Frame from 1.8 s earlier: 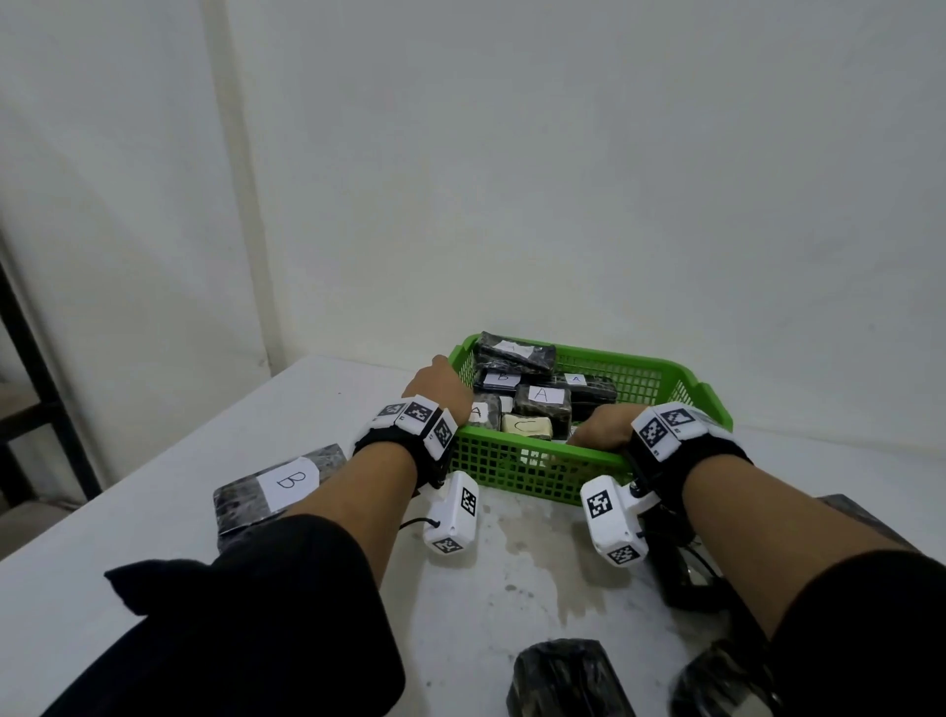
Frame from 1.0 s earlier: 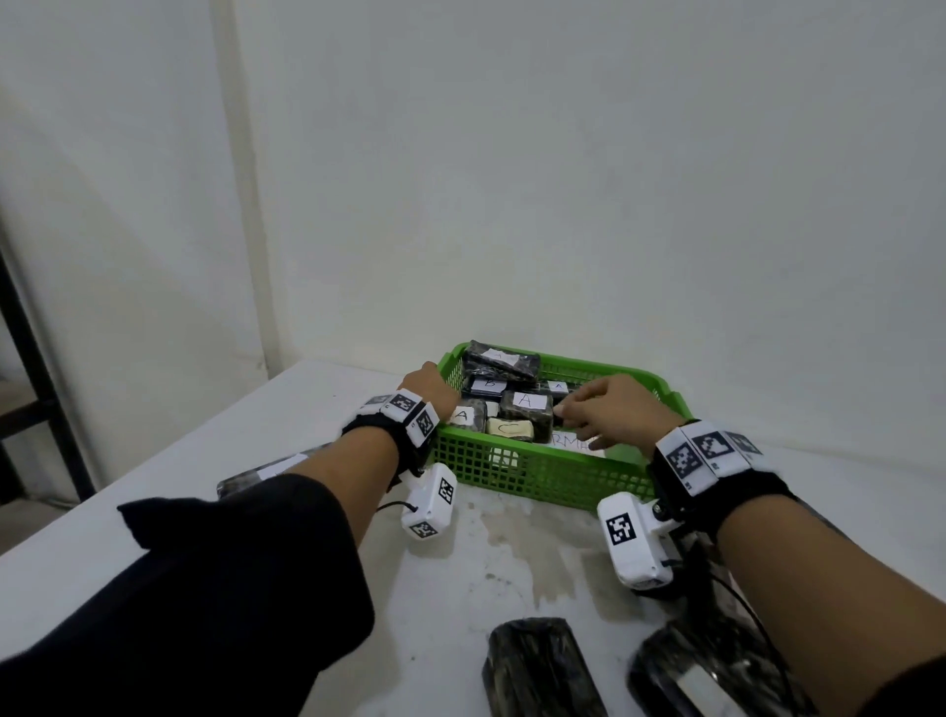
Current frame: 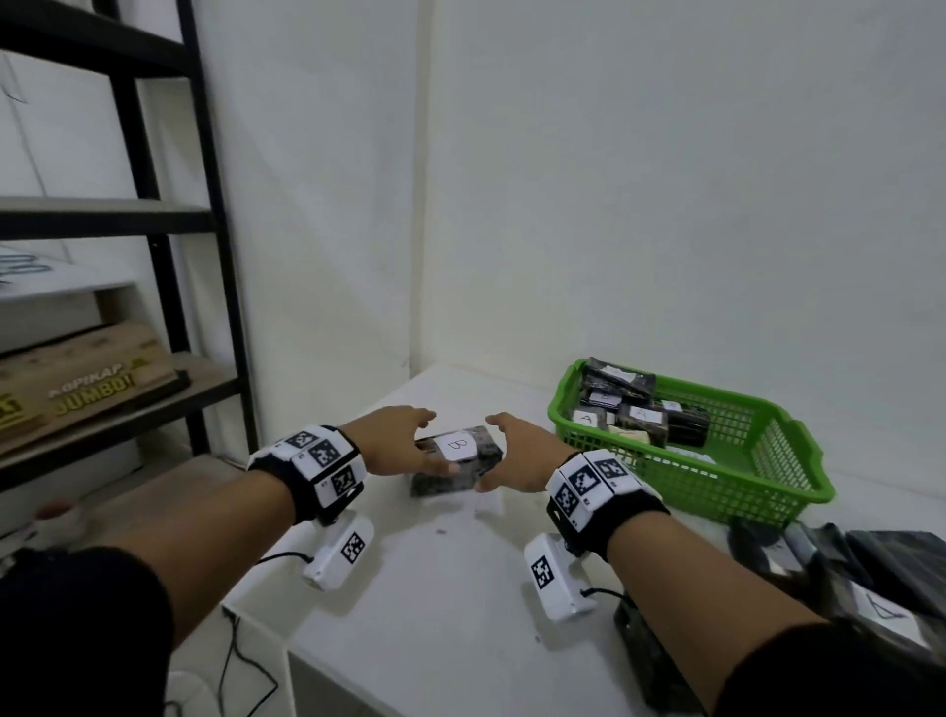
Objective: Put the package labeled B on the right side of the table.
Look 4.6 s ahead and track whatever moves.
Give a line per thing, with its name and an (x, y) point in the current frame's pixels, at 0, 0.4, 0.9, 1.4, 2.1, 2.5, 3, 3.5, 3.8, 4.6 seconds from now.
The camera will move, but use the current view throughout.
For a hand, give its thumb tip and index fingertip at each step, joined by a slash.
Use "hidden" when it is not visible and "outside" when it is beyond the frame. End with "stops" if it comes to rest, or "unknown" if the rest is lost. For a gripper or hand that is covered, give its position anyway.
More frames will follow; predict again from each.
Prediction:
black wrapped package labeled B: (457, 460) (455, 453) (575, 425) (731, 451) (737, 463) (731, 467) (736, 501) (736, 493) (736, 478) (735, 483)
left hand: (456, 466)/(433, 408) (439, 469)/(436, 433) (550, 420)/(555, 413) (699, 440)/(690, 443) (715, 458)/(696, 441) (695, 503)/(688, 428) (719, 482)/(691, 441) (712, 488)/(692, 455) (693, 501)/(680, 428) (706, 473)/(699, 452)
right hand: (478, 486)/(490, 416) (465, 476)/(484, 420) (578, 424)/(590, 408) (748, 472)/(738, 439) (747, 486)/(747, 446) (756, 474)/(747, 446) (751, 485)/(728, 469) (745, 488)/(738, 464) (760, 489)/(730, 468) (744, 504)/(735, 462)

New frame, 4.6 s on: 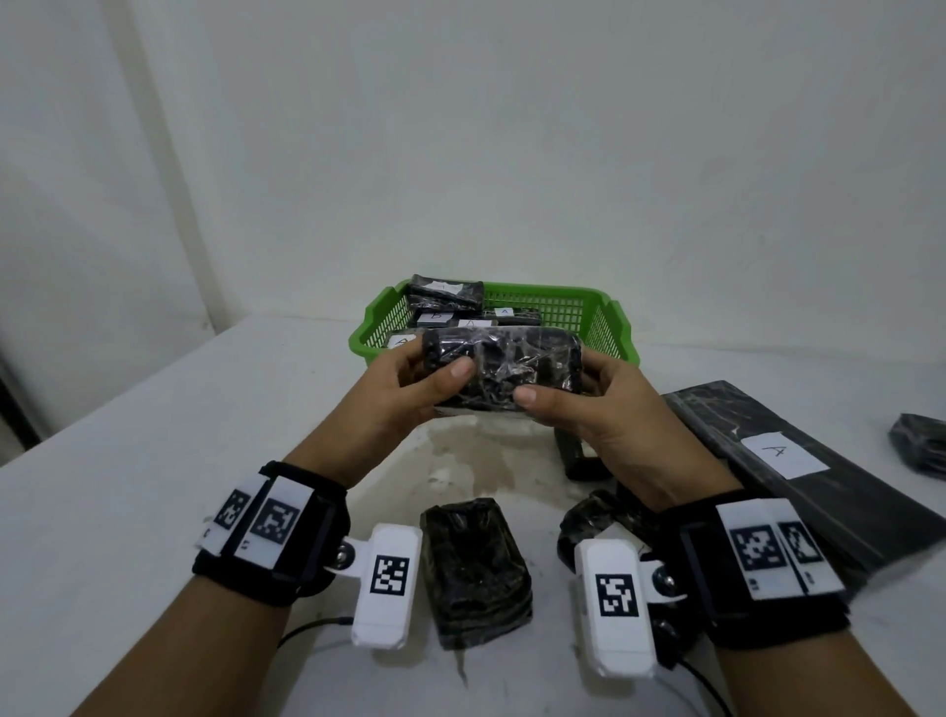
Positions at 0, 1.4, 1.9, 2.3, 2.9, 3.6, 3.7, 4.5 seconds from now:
black wrapped package labeled B: (501, 370) (499, 378) (500, 368) (492, 346) (497, 379) (494, 383) (491, 380) (475, 374)
left hand: (474, 366)/(483, 346) (472, 392)/(469, 325) (480, 414)/(470, 327) (448, 356)/(440, 312) (469, 345)/(466, 324) (478, 406)/(458, 320) (474, 398)/(451, 312) (473, 387)/(448, 305)
right hand: (516, 391)/(528, 350) (517, 405)/(538, 337) (553, 352)/(551, 334) (551, 339)/(549, 312) (514, 394)/(516, 335) (503, 389)/(511, 340) (502, 401)/(510, 338) (499, 367)/(508, 331)

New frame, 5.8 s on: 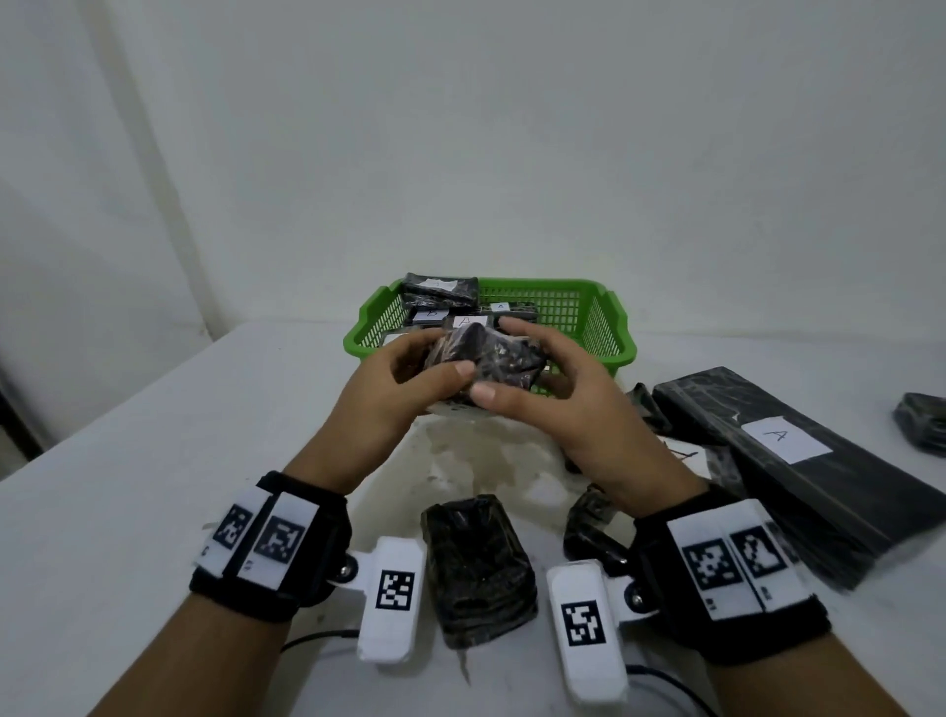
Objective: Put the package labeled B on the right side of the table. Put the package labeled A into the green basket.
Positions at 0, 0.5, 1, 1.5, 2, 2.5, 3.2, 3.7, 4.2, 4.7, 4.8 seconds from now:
black wrapped package labeled B: (485, 364) (486, 343) (735, 301) outside outside outside outside outside outside outside hidden
black wrapped package with cream A label: (603, 529) (603, 529) (603, 529) (603, 529) (603, 529) (603, 529) (603, 529) (613, 527) (609, 535) (519, 404) (504, 394)
left hand: (463, 368)/(468, 334) (448, 342)/(447, 331) (744, 237)/(696, 257) outside outside outside (912, 363)/(844, 317) (624, 581)/(640, 492) (600, 551)/(635, 505) (512, 414)/(523, 362) (490, 400)/(504, 346)
right hand: (472, 395)/(493, 328) (534, 336)/(527, 348) (807, 292)/(771, 304) outside outside outside outside (628, 578)/(652, 443) (638, 594)/(646, 524) (537, 411)/(551, 369) (517, 398)/(531, 364)

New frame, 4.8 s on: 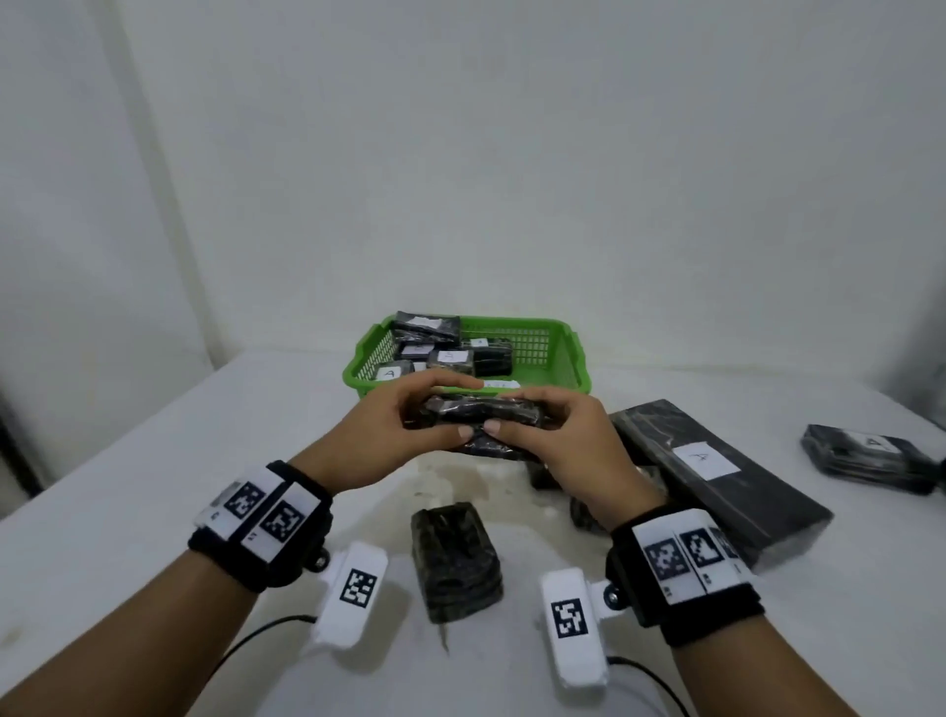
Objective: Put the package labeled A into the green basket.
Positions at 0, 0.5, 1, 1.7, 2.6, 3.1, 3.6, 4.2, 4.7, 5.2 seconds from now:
black wrapped package with cream A label: (482, 423) (458, 401) (450, 410) (453, 414) (448, 410) (450, 413) (444, 417) (445, 423) (445, 417) (452, 425)
left hand: (468, 430)/(480, 387) (449, 431)/(447, 382) (430, 426)/(435, 392) (427, 430)/(429, 388) (419, 442)/(420, 365) (429, 415)/(433, 394) (422, 427)/(424, 389) (434, 428)/(430, 379) (428, 435)/(428, 382) (432, 424)/(435, 382)
right hand: (490, 429)/(502, 401) (462, 402)/(472, 375) (472, 425)/(480, 384) (467, 430)/(478, 381) (468, 423)/(477, 374) (470, 416)/(472, 387) (469, 429)/(474, 387) (475, 428)/(477, 389) (474, 431)/(482, 379) (477, 424)/(480, 398)

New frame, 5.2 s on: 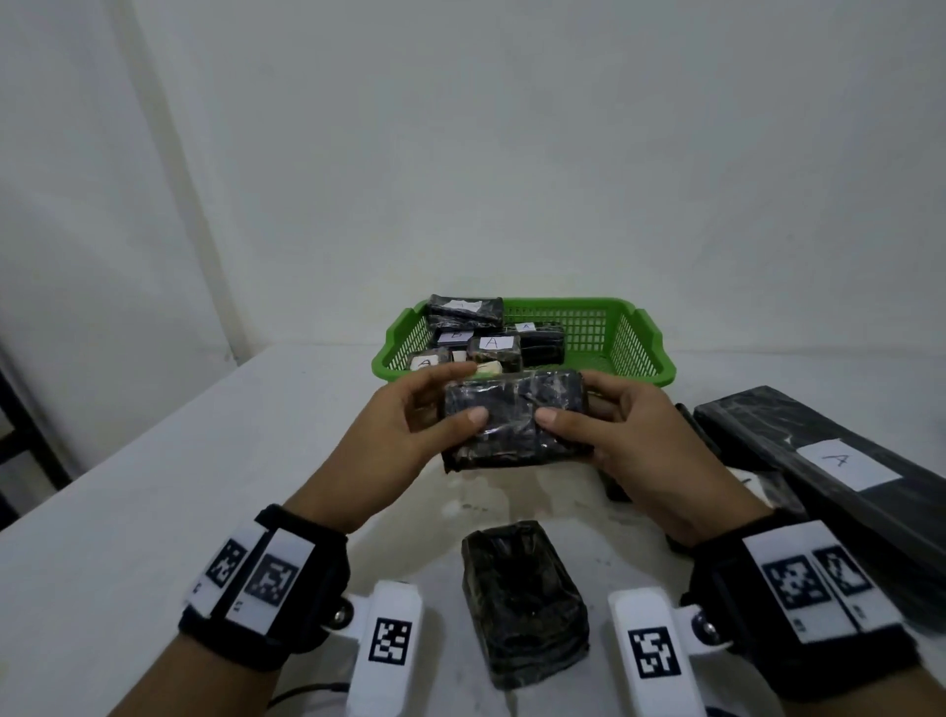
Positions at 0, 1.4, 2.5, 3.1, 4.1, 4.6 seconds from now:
black wrapped package with cream A label: (514, 418) (516, 424) (497, 410) (506, 410) (504, 403) (514, 392)
left hand: (485, 418)/(485, 365) (488, 440)/(491, 389) (480, 395)/(490, 364) (491, 418)/(482, 361) (499, 405)/(470, 330) (501, 446)/(487, 357)
right hand: (542, 418)/(541, 385) (538, 431)/(543, 369) (500, 459)/(516, 371) (524, 417)/(533, 361) (525, 414)/(520, 388) (524, 387)/(517, 382)

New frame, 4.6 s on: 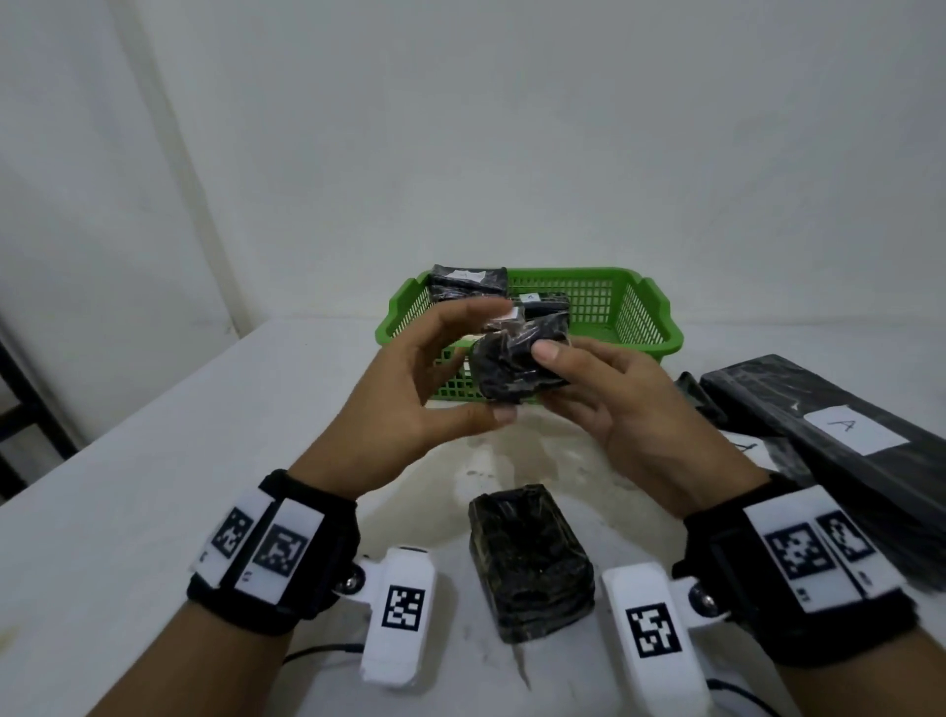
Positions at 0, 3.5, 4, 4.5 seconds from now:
black wrapped package with cream A label: (520, 356) (566, 327) stops
left hand: (507, 409)/(493, 321) (532, 321)/(521, 321) (562, 276)/(544, 282) (556, 400)/(584, 366)
right hand: (531, 350)/(523, 347) (579, 325)/(593, 335) (586, 275)/(604, 269) (580, 325)/(605, 271)

